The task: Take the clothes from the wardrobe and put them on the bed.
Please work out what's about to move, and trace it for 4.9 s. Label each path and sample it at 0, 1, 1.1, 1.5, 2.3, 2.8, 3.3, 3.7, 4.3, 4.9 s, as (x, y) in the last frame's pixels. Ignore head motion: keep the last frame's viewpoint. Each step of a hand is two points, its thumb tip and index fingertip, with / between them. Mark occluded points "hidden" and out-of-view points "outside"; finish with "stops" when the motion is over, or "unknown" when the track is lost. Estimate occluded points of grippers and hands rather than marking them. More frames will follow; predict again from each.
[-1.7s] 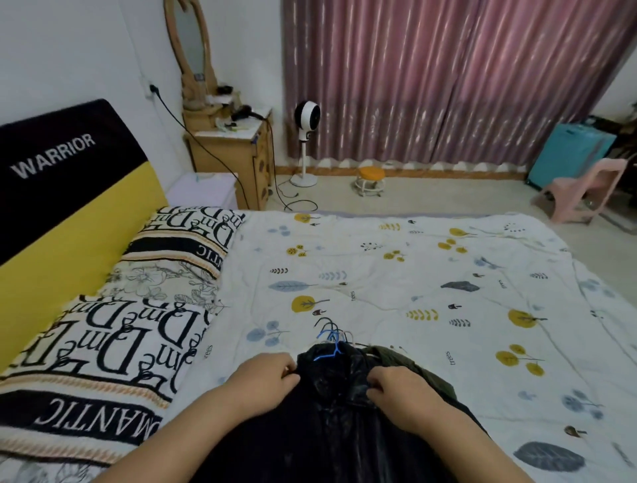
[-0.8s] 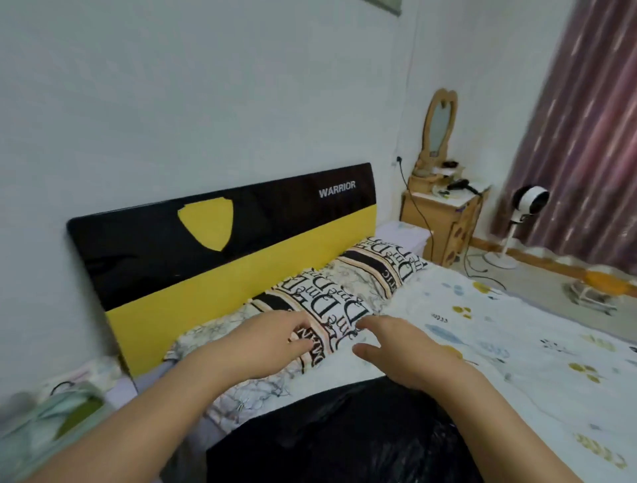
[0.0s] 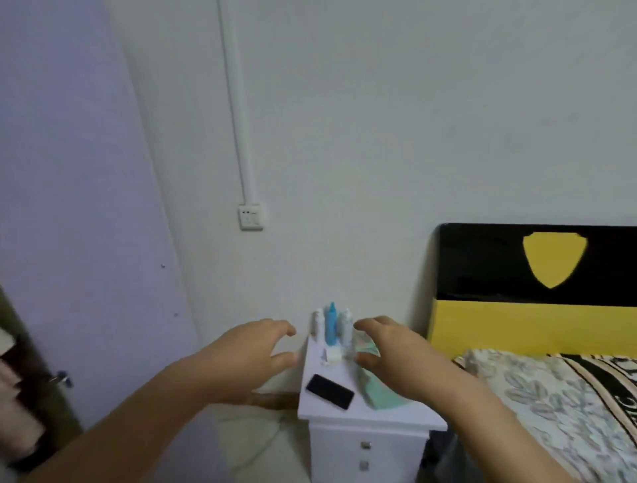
black top on black hanger: hidden outside outside outside outside outside outside outside (151, 409) outside
left hand: (302, 347)/(303, 320) outside outside outside outside outside outside outside (21, 311)/(11, 339) (325, 356)/(304, 362)
right hand: (348, 347)/(346, 315) (1, 322)/outside outside outside outside outside outside outside (183, 330)/(199, 357) outside

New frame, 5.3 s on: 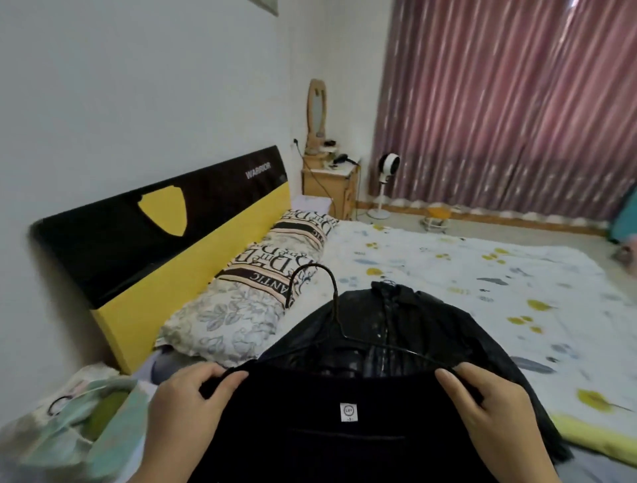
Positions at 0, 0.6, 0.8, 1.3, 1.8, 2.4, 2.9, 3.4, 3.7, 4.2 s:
black top on black hanger: (343, 443) (433, 363) (426, 353) (408, 312) (389, 322) (386, 342) (365, 352) stops
left hand: (242, 372)/(231, 390) (379, 285)/(372, 292) (383, 273)/(377, 281) (379, 245)/(375, 251) (367, 263)/(364, 268) (365, 287)/(360, 284) (373, 262)/(372, 264) (371, 252)/(368, 254) (347, 259)/(340, 260) (204, 335)/(190, 329)
right hand: (426, 370)/(449, 401) (529, 310)/(521, 310) (509, 298)/(506, 296) (466, 258)/(465, 260) (426, 286)/(432, 278) (410, 310)/(414, 300) (404, 276)/(404, 277) (398, 253)/(396, 250) (373, 255)/(366, 248) (245, 300)/(225, 289)

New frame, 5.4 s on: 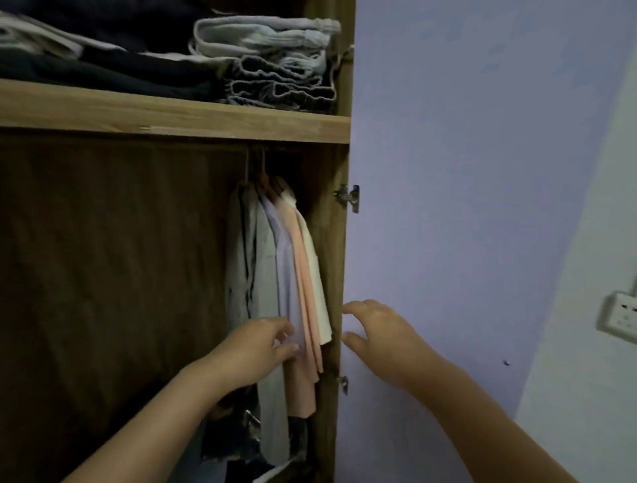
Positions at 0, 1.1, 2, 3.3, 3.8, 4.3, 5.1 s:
grey-beige blazer on white hanger: (255, 289) (226, 256) (250, 280) outside hidden hidden hidden
left hand: (299, 342)/(300, 328) (202, 233)/(206, 227) (219, 221)/(218, 204) outside unknown
right hand: (340, 324)/(335, 297) (233, 224)/(226, 212) (272, 261)/(262, 243) unknown

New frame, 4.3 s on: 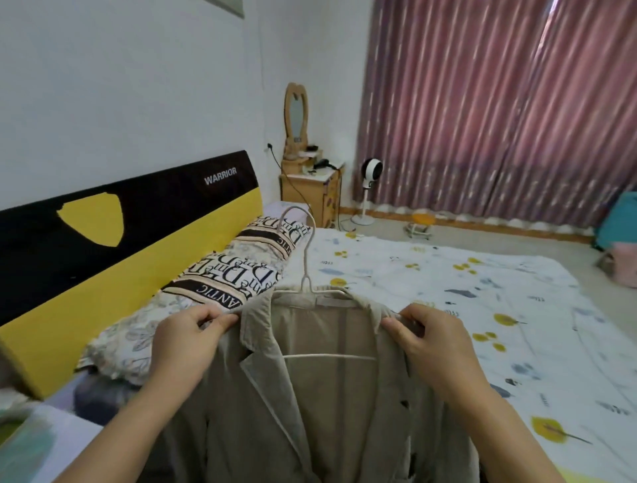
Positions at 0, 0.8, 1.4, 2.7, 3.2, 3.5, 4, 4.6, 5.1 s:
grey-beige blazer on white hanger: (318, 403) (339, 282) (336, 320) (318, 343) stops
left hand: (231, 313)/(230, 322) (313, 249)/(308, 256) (317, 288)/(312, 292) (314, 254)/(313, 252) (249, 269)/(243, 254) (120, 323)/(109, 295) unknown
right hand: (383, 316)/(400, 335) (381, 260)/(390, 263) (358, 303)/(369, 295) (348, 261)/(348, 260) (273, 265)/(269, 252) (164, 303)/(149, 279) outside unknown

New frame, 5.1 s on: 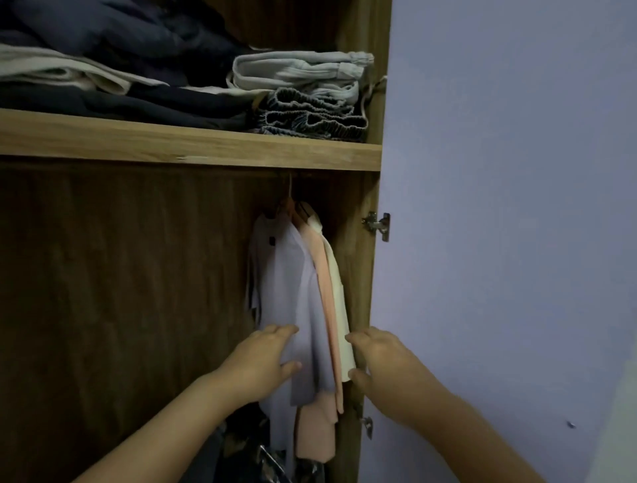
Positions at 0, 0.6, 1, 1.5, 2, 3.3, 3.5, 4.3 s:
lavender T-shirt on blue hanger: (289, 314) (289, 314) (287, 298) (296, 292) (331, 350) hidden hidden hidden
left hand: (306, 356)/(303, 315) (246, 273)/(250, 254) (240, 257)/(243, 238) (241, 248)/(244, 234) (282, 254)/(283, 255) unknown
right hand: (348, 359)/(340, 329) (283, 244)/(289, 217) (278, 247)/(271, 233) (287, 251)/(277, 227) (349, 311)/(326, 278) unknown

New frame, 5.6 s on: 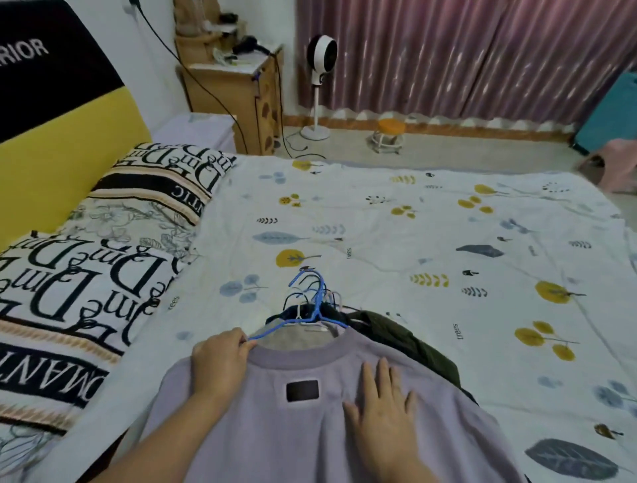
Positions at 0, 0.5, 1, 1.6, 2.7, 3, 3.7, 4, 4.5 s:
lavender T-shirt on blue hanger: (309, 428) (308, 459) outside outside hidden hidden hidden hidden hidden
left hand: (253, 348)/(245, 354) (278, 408)/(248, 379) (230, 451)/(221, 416) unknown
right hand: (344, 413)/(362, 408) (340, 402)/(362, 375) (294, 415)/(300, 395) unknown

